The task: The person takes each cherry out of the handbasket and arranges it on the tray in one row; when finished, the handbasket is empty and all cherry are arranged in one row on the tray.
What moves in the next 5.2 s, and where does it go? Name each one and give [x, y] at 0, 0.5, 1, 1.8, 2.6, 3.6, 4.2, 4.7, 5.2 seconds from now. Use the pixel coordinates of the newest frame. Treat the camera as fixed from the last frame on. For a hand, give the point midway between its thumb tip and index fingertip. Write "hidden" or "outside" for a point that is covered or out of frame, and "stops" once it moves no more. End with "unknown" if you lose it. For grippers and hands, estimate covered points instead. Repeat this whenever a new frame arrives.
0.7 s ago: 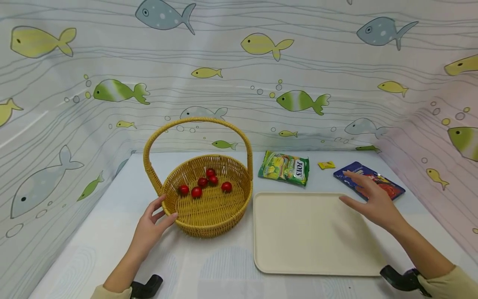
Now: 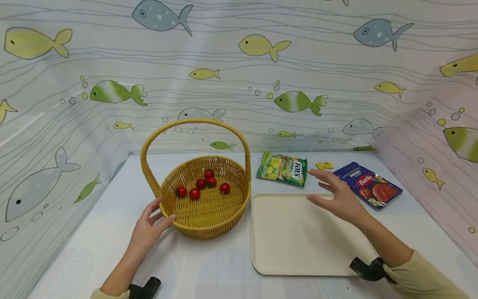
right hand: [305, 185] [285, 185] [262, 186] [229, 182] [204, 174] [191, 167] [207, 187] [200, 186] [205, 191]

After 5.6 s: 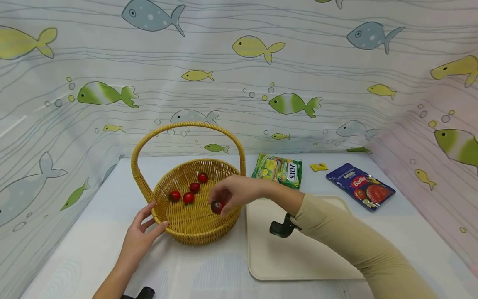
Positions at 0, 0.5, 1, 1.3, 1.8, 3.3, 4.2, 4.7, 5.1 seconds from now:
red cherry: [217, 207] [245, 215] [262, 214] [273, 212] [273, 211] [266, 223] stops
right hand: [211, 211] [240, 220] [255, 217] [266, 217] [265, 214] [261, 227] [247, 208] [230, 200] [218, 194]

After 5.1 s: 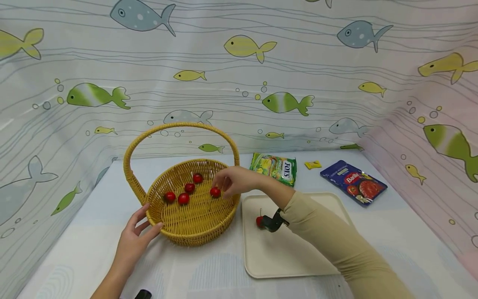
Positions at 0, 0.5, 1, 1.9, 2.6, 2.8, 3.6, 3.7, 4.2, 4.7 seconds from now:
red cherry: [215, 193] [215, 193] [215, 193] [213, 193] [212, 197] [223, 201] [266, 211] [269, 211] [281, 218] [280, 221]
right hand: [213, 194] [199, 188] [191, 182] [203, 196] [202, 201] [212, 205] [256, 217] [260, 218] [273, 223] [272, 226]

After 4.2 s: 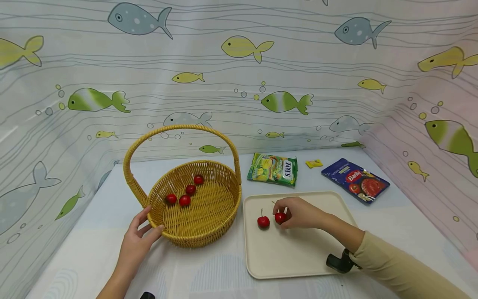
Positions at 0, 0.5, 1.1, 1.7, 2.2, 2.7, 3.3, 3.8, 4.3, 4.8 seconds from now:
right hand: [273, 223] [273, 226] [275, 222] [272, 208] [256, 199] [237, 196] [215, 192] [201, 189] [192, 184] [187, 175]

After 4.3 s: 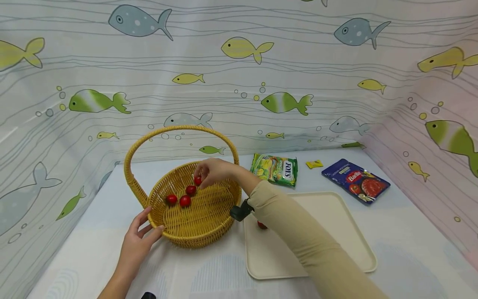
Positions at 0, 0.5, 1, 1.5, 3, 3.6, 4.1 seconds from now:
red cherry: [198, 180] [198, 180] [198, 180] [198, 180] [197, 195] [225, 202] [262, 207]
right hand: [192, 184] [187, 176] [190, 182] [191, 182] [191, 195] [219, 208] [254, 215]

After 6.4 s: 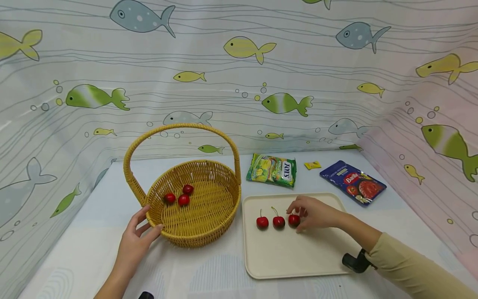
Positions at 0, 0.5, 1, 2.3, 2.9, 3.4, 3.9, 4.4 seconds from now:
red cherry: [188, 189] [188, 189] [188, 189] [188, 189] [188, 189] [188, 189] [189, 189] [196, 195]
right hand: [288, 223] [282, 211] [264, 208] [210, 201] [187, 194] [184, 185] [183, 191] [189, 197]

